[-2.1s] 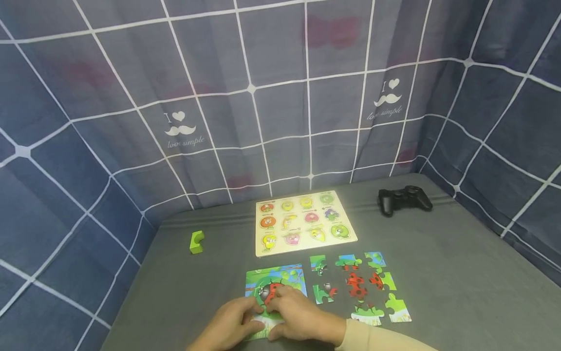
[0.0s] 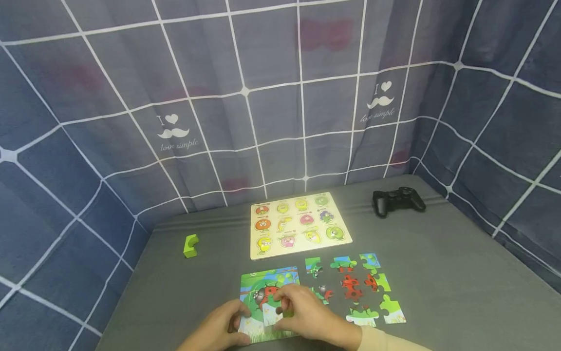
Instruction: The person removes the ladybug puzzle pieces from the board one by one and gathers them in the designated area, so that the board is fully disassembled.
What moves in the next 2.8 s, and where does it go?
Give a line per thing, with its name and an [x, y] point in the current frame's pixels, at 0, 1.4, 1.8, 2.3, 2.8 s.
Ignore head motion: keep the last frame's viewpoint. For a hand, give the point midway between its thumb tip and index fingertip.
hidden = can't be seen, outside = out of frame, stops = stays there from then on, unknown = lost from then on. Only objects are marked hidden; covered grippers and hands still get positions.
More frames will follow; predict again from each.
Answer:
green and white corner jigsaw piece: [273, 314] [324, 324] stops
right hand: [274, 319] [324, 332] stops

